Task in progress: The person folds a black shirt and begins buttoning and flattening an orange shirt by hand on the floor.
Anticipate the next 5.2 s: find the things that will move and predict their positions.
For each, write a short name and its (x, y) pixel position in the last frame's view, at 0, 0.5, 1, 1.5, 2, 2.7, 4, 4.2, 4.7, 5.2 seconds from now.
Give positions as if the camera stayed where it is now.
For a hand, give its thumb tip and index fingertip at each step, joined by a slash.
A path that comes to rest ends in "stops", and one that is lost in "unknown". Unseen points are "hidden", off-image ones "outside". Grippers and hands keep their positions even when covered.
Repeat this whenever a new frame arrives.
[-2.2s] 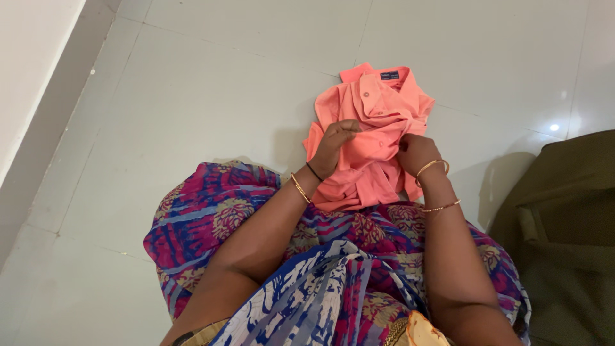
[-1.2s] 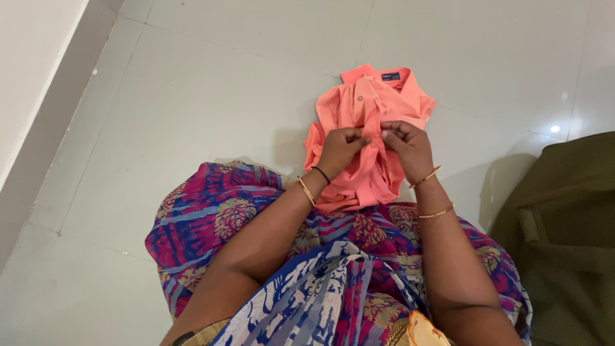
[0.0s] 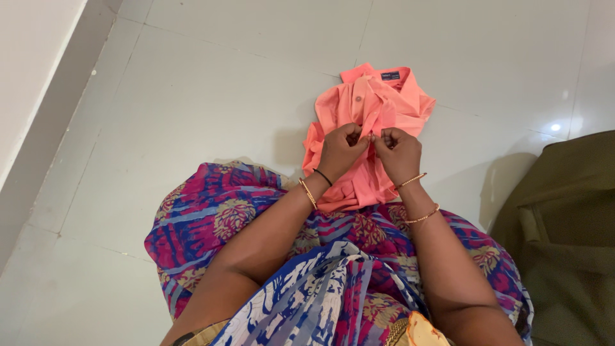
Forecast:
right hand: (375, 137)/(380, 142) (375, 138)/(379, 148) (374, 138)/(378, 137) (374, 142)/(376, 141) (367, 144)/(370, 137) stops

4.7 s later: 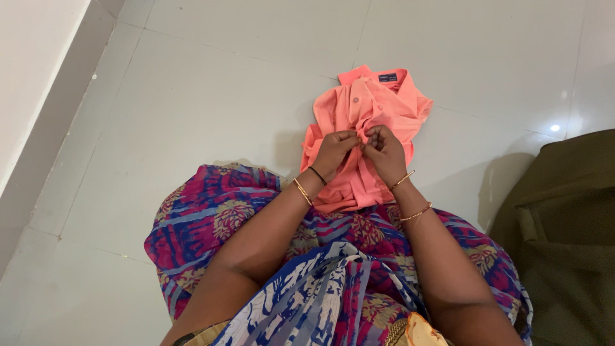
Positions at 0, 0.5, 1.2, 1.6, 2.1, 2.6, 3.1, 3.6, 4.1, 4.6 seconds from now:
orange button-up shirt: (363, 139) (363, 138) (363, 138) (362, 139) (363, 137) (364, 133) (363, 143) (358, 149) (399, 125) (414, 138)
left hand: (358, 139)/(364, 139) (359, 137)/(359, 141) (359, 137)/(361, 141) (361, 136)/(363, 141) (363, 138)/(359, 141) (360, 142)/(352, 138) (347, 133)/(359, 130) (352, 158)/(364, 135) (329, 105)/(322, 114) (340, 116)/(343, 116)
right hand: (363, 147)/(367, 136) (365, 146)/(366, 137) (364, 145)/(367, 137) (366, 140)/(365, 136) (368, 139)/(366, 137) (364, 139)/(361, 140) (420, 122)/(430, 117) (397, 137)/(402, 144) (533, 110)/(529, 110) (360, 141)/(362, 125)

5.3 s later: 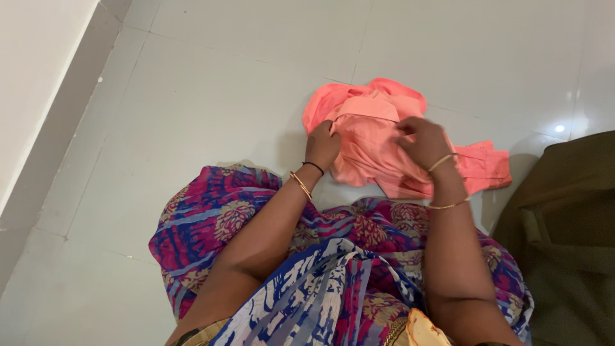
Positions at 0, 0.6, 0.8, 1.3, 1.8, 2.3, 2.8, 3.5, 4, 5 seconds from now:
orange button-up shirt: (384, 142) (397, 138) (408, 144) (444, 150) (455, 89) (391, 102) (434, 14) (479, 118) (389, 118) (395, 115)
left hand: (336, 132)/(334, 129) (333, 140)/(330, 132) (340, 140)/(342, 138) (307, 74)/(312, 67) outside outside outside (319, 113)/(315, 137) (280, 142)/(269, 145) (306, 104)/(306, 100)
right hand: (397, 139)/(402, 128) (452, 115)/(458, 119) (532, 126)/(529, 136) (601, 170)/(597, 175) outside (583, 76)/(602, 62) outside outside outside (384, 176)/(388, 173)

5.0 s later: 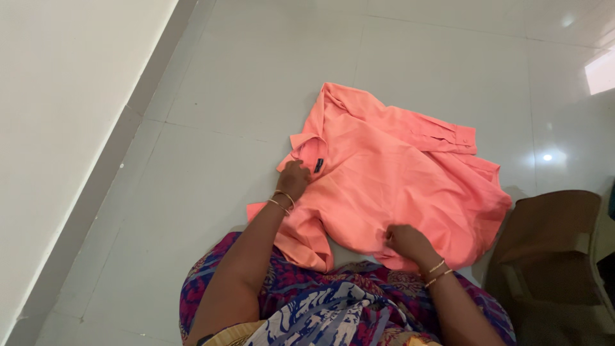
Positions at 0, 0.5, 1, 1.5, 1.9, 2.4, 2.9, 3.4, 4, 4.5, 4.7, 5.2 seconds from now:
orange button-up shirt: (389, 183) (375, 186) (368, 193) (366, 205) (362, 206) (362, 207) (358, 209) (360, 210) (359, 207) (354, 211) (359, 209) (364, 209)
left hand: (304, 176)/(304, 172) (267, 160)/(266, 155) (295, 218)/(296, 199) (303, 215)/(301, 181) (301, 228)/(301, 180) (300, 229)/(299, 181) (299, 232)/(296, 183) (298, 232)/(295, 183) (292, 189)/(284, 178) (283, 135)/(279, 131) (267, 125)/(267, 125) (271, 125)/(267, 131)
right hand: (386, 243)/(389, 240) (395, 225)/(398, 217) (399, 237)/(401, 231) (409, 184)/(409, 179) (394, 142)/(391, 142) (420, 136)/(417, 130) (460, 180)/(485, 171) (467, 174)/(477, 181) (492, 155)/(498, 147) (492, 162)/(496, 157) (497, 168)/(502, 164) (494, 156)/(500, 159)

